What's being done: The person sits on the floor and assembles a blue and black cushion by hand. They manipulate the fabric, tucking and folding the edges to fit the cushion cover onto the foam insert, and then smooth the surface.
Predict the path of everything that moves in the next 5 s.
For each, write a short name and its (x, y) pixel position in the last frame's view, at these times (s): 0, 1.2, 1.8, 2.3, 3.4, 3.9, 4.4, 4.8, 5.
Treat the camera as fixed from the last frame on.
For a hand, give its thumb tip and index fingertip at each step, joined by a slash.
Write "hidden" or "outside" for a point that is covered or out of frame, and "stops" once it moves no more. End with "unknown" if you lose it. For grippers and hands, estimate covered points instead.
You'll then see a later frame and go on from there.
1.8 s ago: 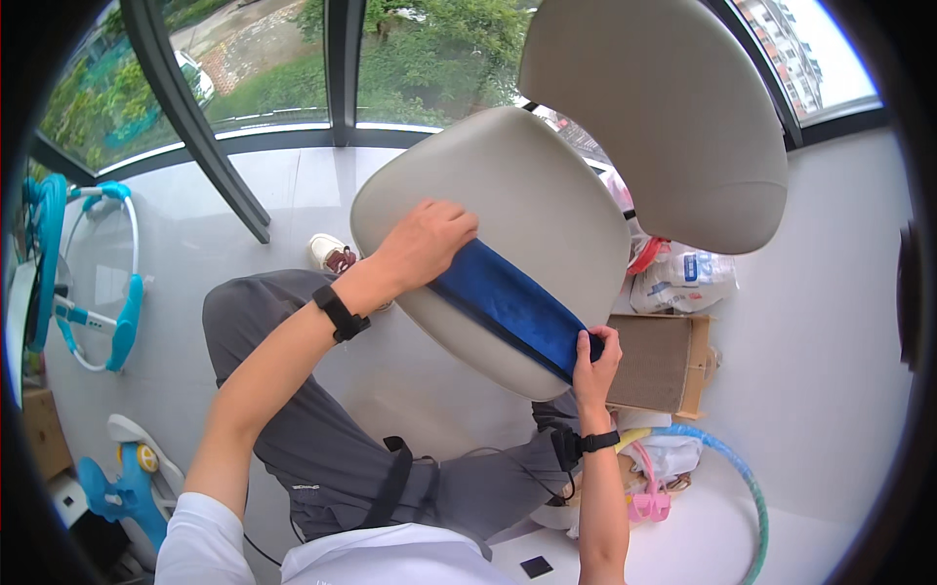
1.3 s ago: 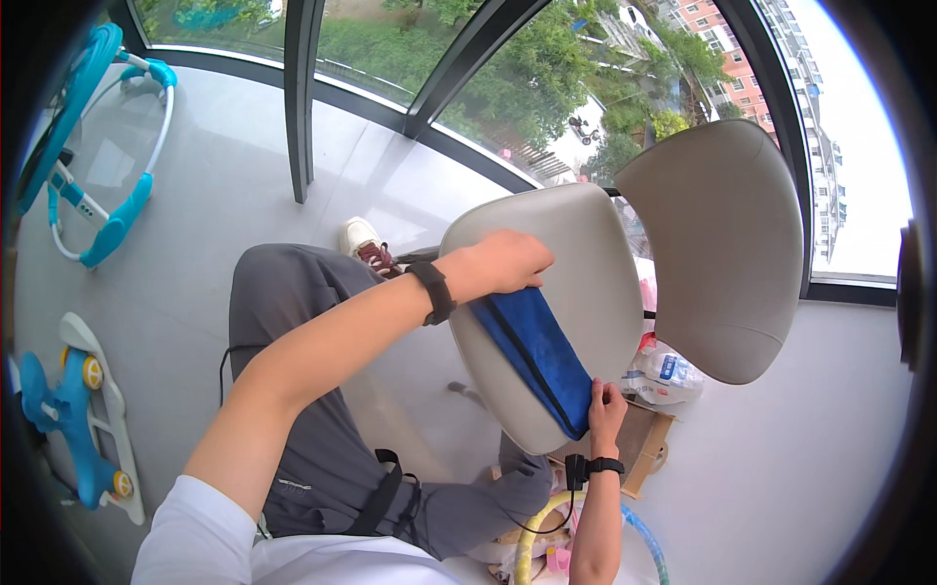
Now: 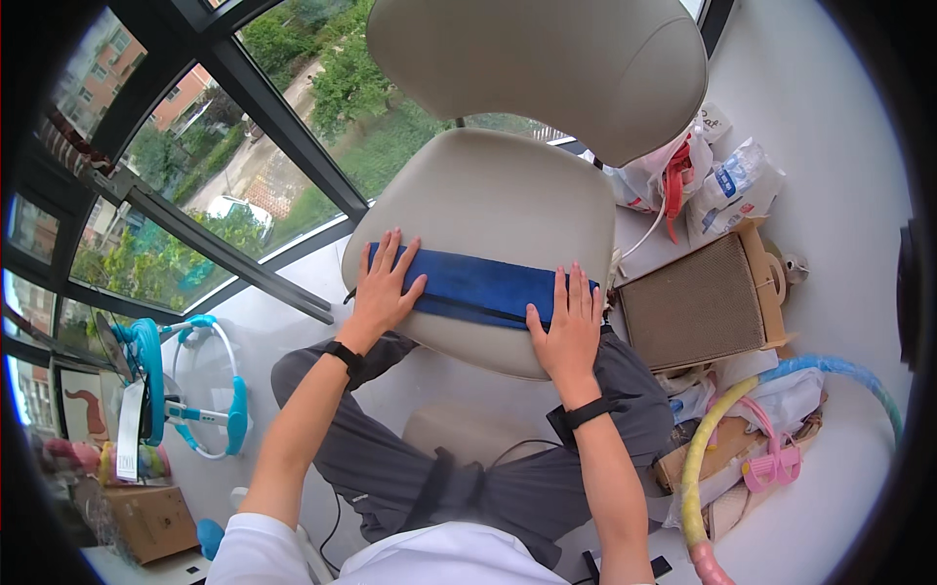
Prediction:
left hand: (422, 280)/(418, 240) (443, 292)/(437, 273) (431, 301)/(427, 289) (412, 290)/(420, 275) (396, 303)/(399, 299) (392, 308)/(392, 303) (438, 293)/(424, 253) (472, 303)/(468, 261) (500, 314)/(504, 272)
right hand: (534, 311)/(563, 271) (520, 328)/(517, 308) (501, 318)/(500, 305) (495, 305)/(497, 300) (597, 335)/(591, 318) (610, 348)/(604, 332) (577, 324)/(586, 299) (534, 309)/(556, 273) (514, 306)/(533, 270)

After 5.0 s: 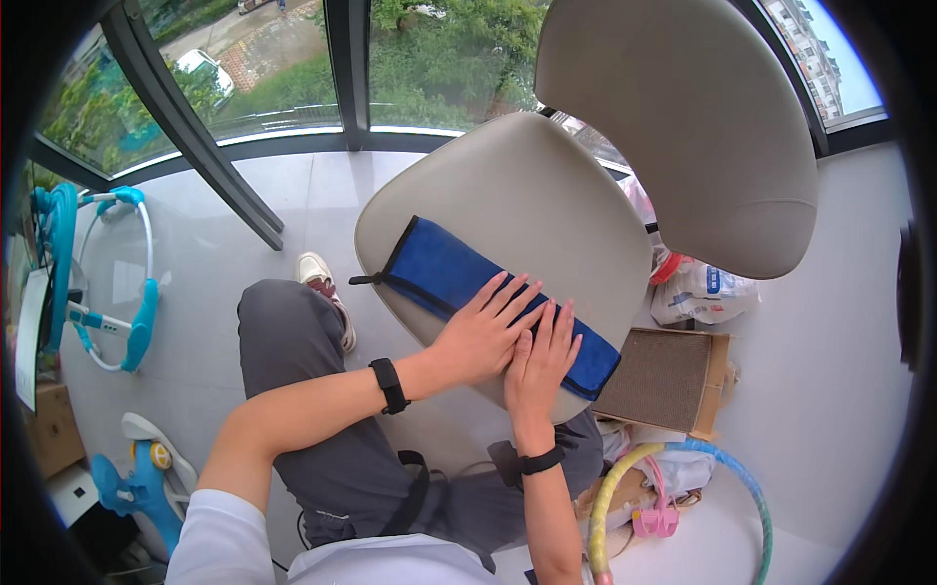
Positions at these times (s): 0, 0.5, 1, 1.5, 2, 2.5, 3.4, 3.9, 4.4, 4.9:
left hand: (522, 341)/(544, 301) (517, 340)/(538, 302) (485, 337)/(501, 285) (453, 304)/(459, 253) (455, 355)/(461, 296) (463, 366)/(471, 312) (466, 362)/(468, 301) (470, 364)/(473, 301) (473, 363)/(481, 302) (467, 352)/(470, 289)
right hand: (534, 335)/(565, 306) (519, 333)/(546, 302) (517, 335)/(552, 303) (518, 329)/(553, 298) (442, 288)/(487, 244) unknown

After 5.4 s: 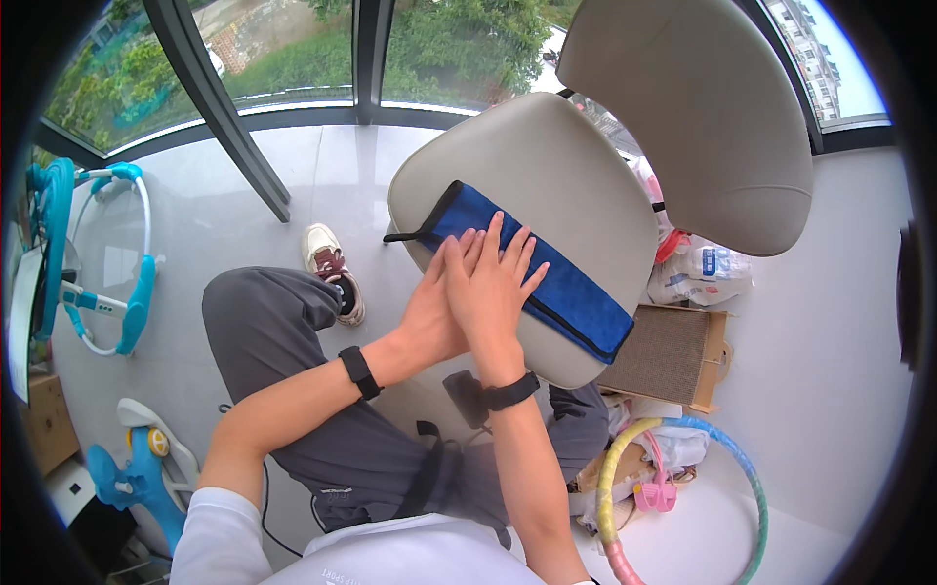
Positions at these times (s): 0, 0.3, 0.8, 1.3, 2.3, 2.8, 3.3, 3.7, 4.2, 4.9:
left hand: (492, 316)/(500, 253) (475, 325)/(488, 257) (473, 279)/(485, 243) (495, 229)/(485, 209) (586, 325)/(569, 317) (580, 325)/(552, 318) (582, 327)/(561, 322) (582, 320)/(568, 324) (578, 329)/(555, 335) (522, 287)/(523, 238)
right hand: (451, 246)/(508, 222) (431, 271)/(488, 240) (483, 276)/(514, 262) (474, 258)/(483, 274) (593, 282)/(606, 299) (572, 273)/(590, 301) (576, 278)/(593, 306) (574, 274)/(581, 294) (572, 286)/(581, 307) (577, 286)/(584, 300)

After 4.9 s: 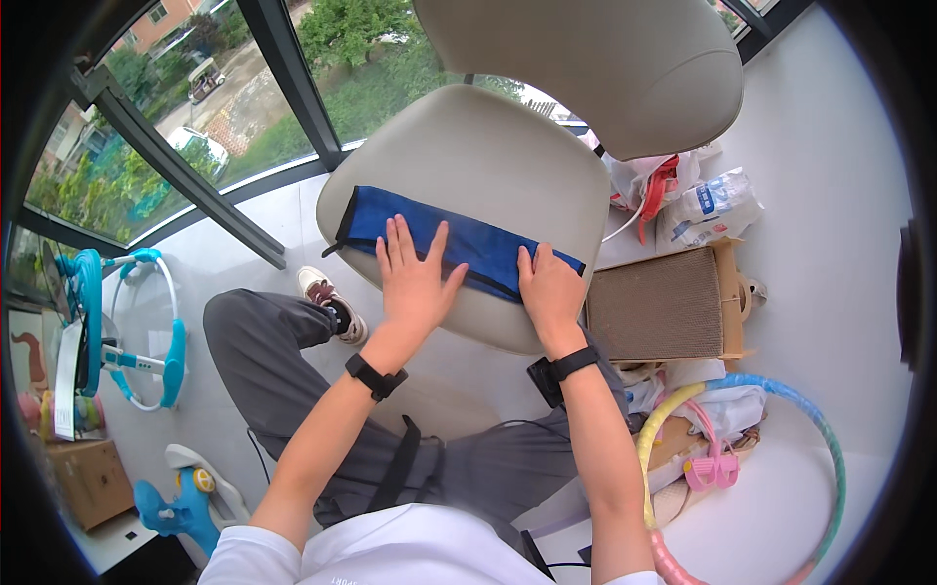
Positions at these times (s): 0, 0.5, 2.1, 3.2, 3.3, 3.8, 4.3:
left hand: (462, 266)/(446, 219) (420, 263)/(399, 218) (418, 274)/(423, 229) (420, 258)/(424, 250) (421, 259)/(425, 251) (420, 261)/(429, 241) (426, 262)/(432, 212)
right hand: (524, 252)/(540, 264) (525, 252)/(540, 262) (475, 304)/(491, 264) (496, 292)/(503, 283) (492, 290)/(501, 280) (478, 275)/(475, 258) (545, 302)/(552, 266)

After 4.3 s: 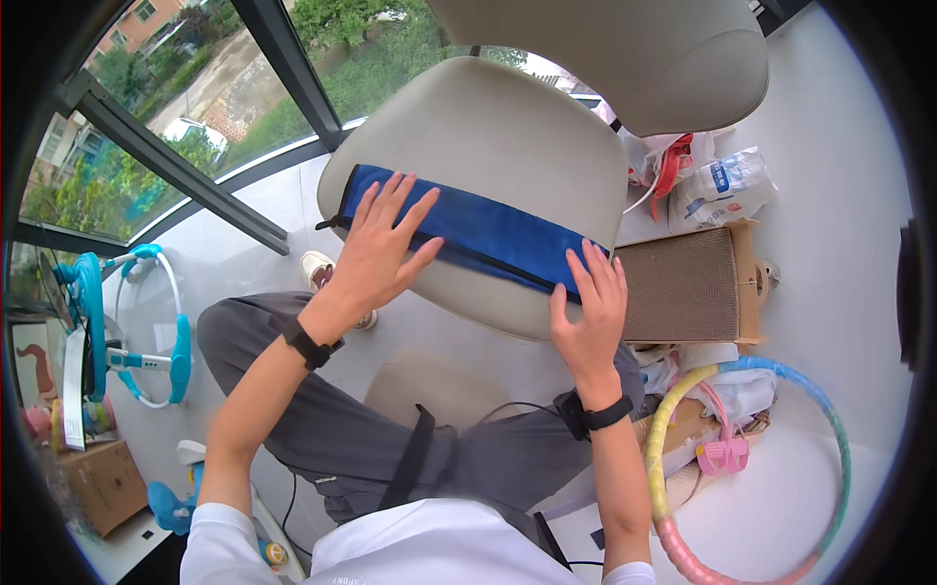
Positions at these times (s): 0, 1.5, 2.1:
blue cloth with black trim: (477, 234) (443, 226) (458, 225)
left hand: (436, 246)/(440, 192) (472, 275)/(471, 269) (471, 249)/(469, 259)
right hand: (563, 286)/(571, 248) (500, 214)/(502, 203) (501, 221)/(480, 212)

